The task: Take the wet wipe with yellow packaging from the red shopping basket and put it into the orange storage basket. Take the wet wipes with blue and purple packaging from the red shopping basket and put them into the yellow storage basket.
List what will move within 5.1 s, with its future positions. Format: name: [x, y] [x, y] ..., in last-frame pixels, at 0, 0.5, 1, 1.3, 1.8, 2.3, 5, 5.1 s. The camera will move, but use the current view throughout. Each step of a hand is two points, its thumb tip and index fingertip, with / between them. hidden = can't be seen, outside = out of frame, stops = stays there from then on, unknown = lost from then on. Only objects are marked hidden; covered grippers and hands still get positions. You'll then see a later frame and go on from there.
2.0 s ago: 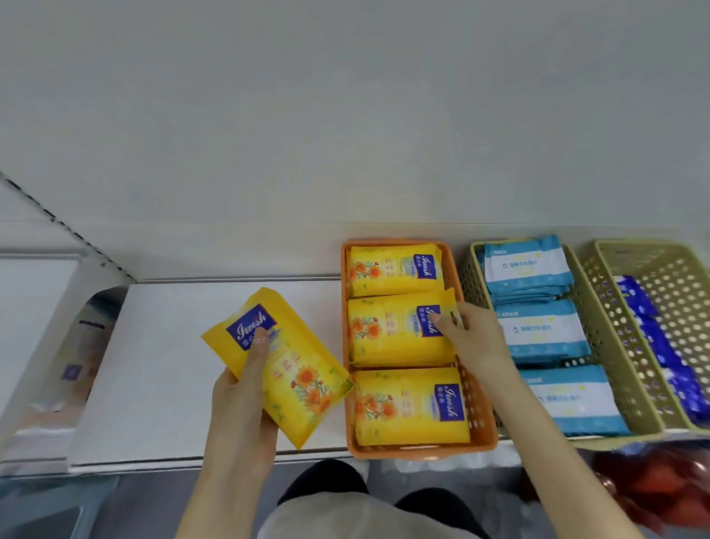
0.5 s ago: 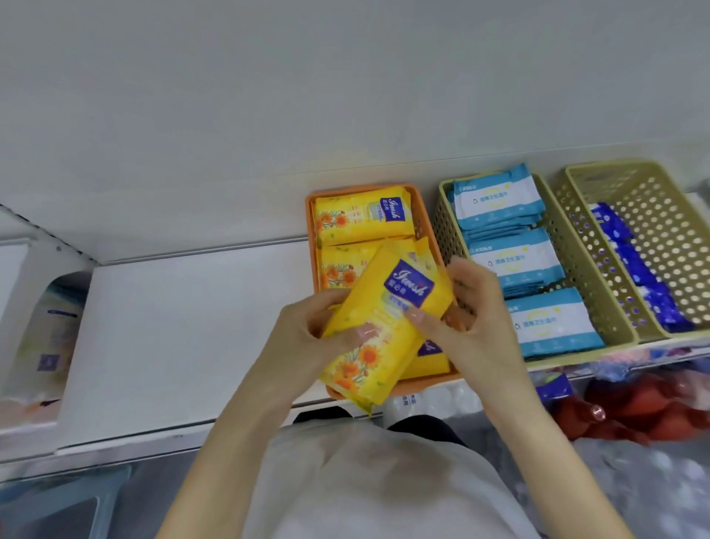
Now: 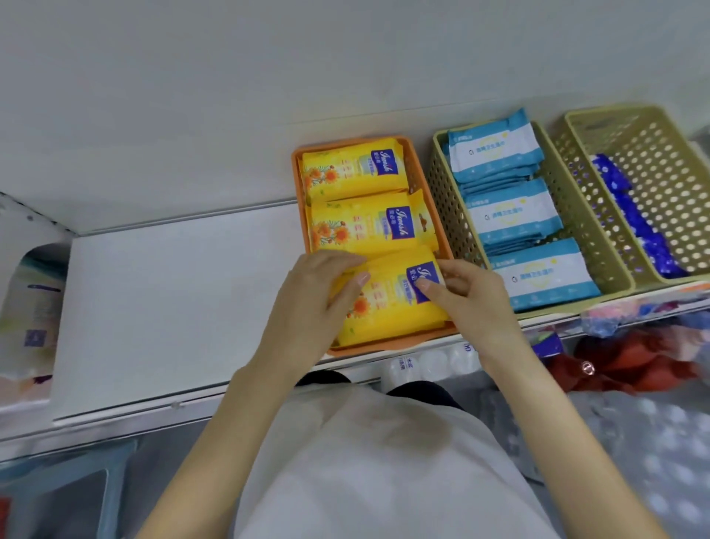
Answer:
left hand: [367, 272]/[366, 255] [371, 304]/[367, 268] [319, 375]/[310, 330] outside outside outside unknown
right hand: [416, 277]/[419, 263] [422, 292]/[425, 244] [428, 326]/[426, 275] [212, 513]/[181, 439] outside outside unknown

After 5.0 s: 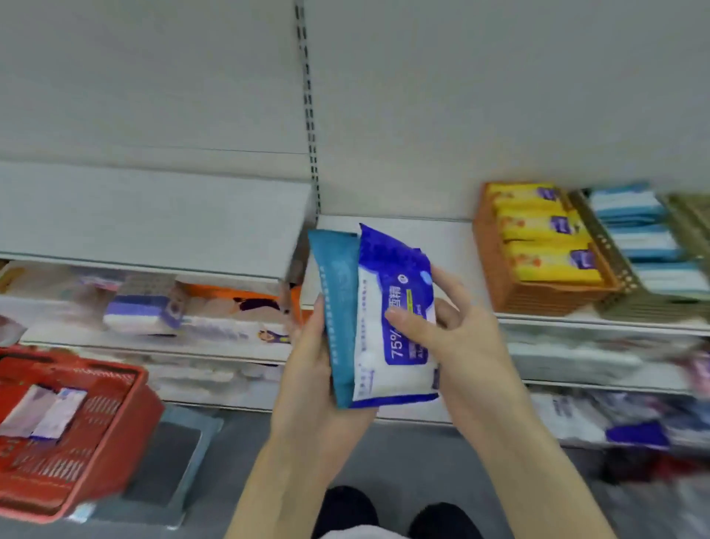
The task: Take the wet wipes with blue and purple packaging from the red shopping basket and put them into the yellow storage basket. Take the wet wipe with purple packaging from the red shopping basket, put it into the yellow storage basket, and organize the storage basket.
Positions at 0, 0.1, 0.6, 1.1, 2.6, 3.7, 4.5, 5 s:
teal and white wet wipe pack: [337, 317] [489, 323] outside outside outside outside outside hidden
purple and white alcohol wipe pack: [396, 319] [560, 333] outside outside outside outside outside hidden
left hand: [340, 286]/[385, 284] [477, 295]/[524, 292] [705, 304]/outside [709, 254]/[681, 232] [673, 238]/[666, 227] [703, 242]/[670, 229] [625, 373]/[587, 352] outside
right hand: [385, 320]/[405, 262] [540, 322]/[525, 294] outside outside outside outside [693, 319]/[654, 289] [375, 464]/[338, 434]

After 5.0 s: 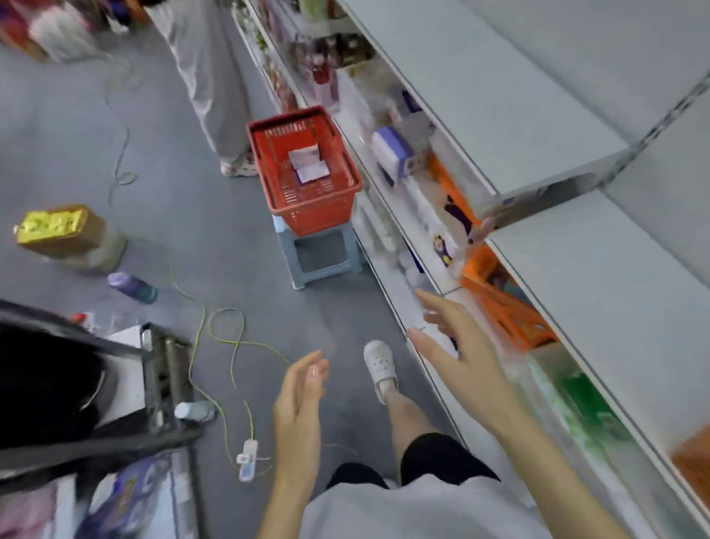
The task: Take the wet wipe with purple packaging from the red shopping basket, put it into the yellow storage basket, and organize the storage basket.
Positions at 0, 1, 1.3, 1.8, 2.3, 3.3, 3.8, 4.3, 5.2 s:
purple and white alcohol wipe pack: [313, 172] [313, 172] [313, 172] [315, 171] [312, 164] [386, 142] [604, 82] outside hidden
purple and white alcohol wipe pack: [304, 156] [304, 156] [304, 156] [309, 156] [298, 144] [361, 140] [582, 83] outside hidden
left hand: [323, 363]/[326, 356] [277, 147]/[281, 154] [281, 132]/[282, 141] [306, 153]/[301, 155] [294, 140]/[288, 143] [361, 117]/[376, 123] [609, 19]/[656, 35] outside unknown
right hand: [408, 333]/[410, 292] [312, 165]/[314, 168] [313, 169]/[316, 177] [316, 171]/[316, 173] [315, 161]/[317, 160] [392, 128]/[386, 122] [612, 63]/[623, 60] outside unknown

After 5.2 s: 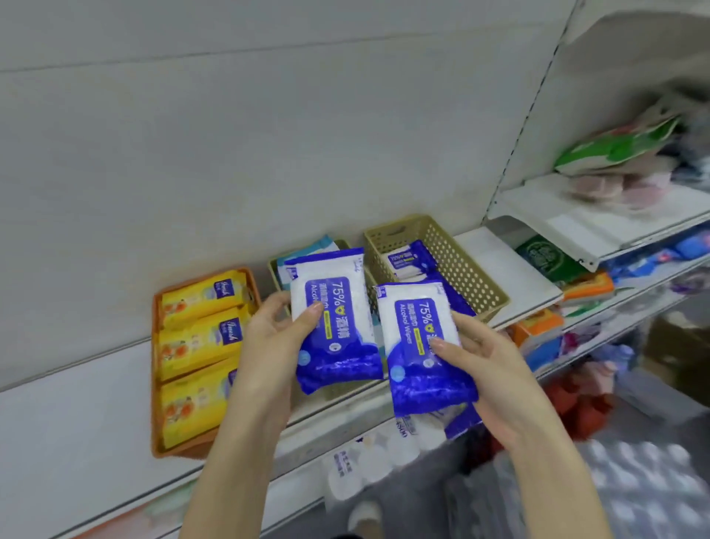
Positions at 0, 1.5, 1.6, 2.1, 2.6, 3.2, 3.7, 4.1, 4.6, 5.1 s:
purple and white alcohol wipe pack: [424, 347] [420, 290] [420, 290] [422, 288] [426, 282] stops
purple and white alcohol wipe pack: [332, 320] [302, 317] [305, 322] [354, 312] [455, 269] [450, 309] [450, 311] [446, 307] stops
left hand: [320, 299]/[313, 293] [280, 333]/[271, 330] [284, 339]/[274, 335] [332, 331]/[320, 325] [429, 289]/[427, 283] [408, 294]/[395, 286] [406, 295]/[397, 288] [405, 295]/[393, 285] [360, 325]/[339, 323] [364, 333]/[341, 324]
right hand: [430, 343]/[429, 310] [419, 282]/[421, 268] [419, 283]/[422, 264] [423, 280]/[418, 267] [452, 280]/[437, 271] [437, 313]/[423, 305] [442, 315]/[422, 308] [416, 293]/[400, 285] [412, 261]/[396, 253] [339, 304]/[319, 297]

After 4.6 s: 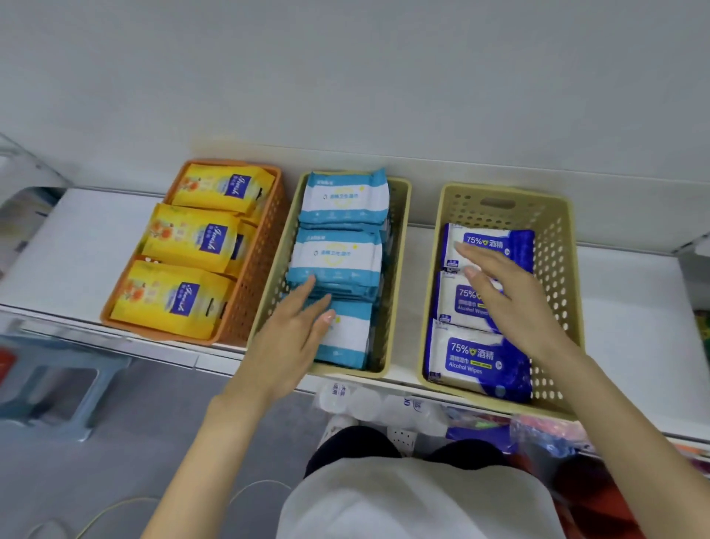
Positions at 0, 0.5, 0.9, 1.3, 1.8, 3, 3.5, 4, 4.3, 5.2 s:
left hand: [330, 312]/[330, 290] [324, 327]/[329, 292] [266, 266]/[280, 242] [319, 316]/[326, 248] [315, 335]/[330, 252] [317, 332]/[320, 262] [274, 299]/[254, 253] [242, 319]/[217, 284] [223, 328]/[203, 294] outside
right hand: [467, 266]/[455, 240] [339, 268]/[326, 245] [329, 275]/[317, 258] [320, 310]/[347, 239] [321, 332]/[345, 247] [324, 238]/[337, 197] [272, 274]/[276, 224] [229, 304]/[231, 251] [239, 313]/[245, 259] [232, 430]/[282, 359]

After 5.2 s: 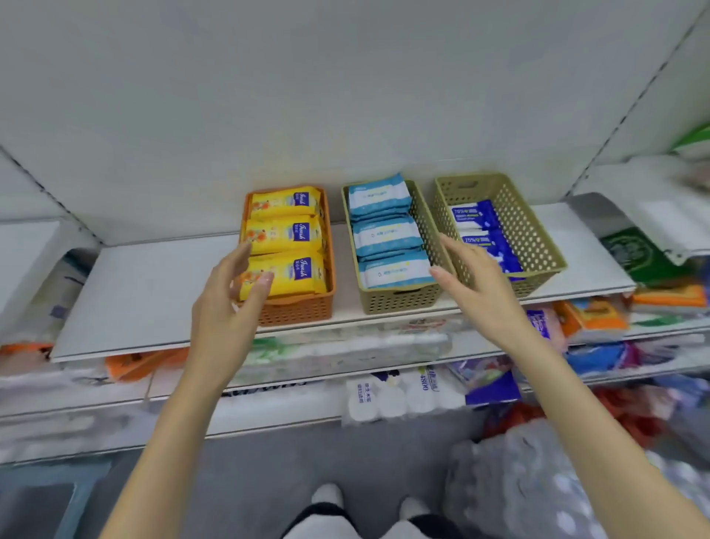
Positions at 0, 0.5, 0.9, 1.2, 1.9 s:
left hand: [268, 270]/[256, 241] [285, 263]/[275, 233] [268, 264]/[271, 229] [277, 262]/[277, 213] [304, 219]/[297, 197]
right hand: [431, 267]/[438, 231] [354, 261]/[356, 225] [292, 267]/[297, 230] [294, 266]/[300, 229] [372, 239]/[379, 218]

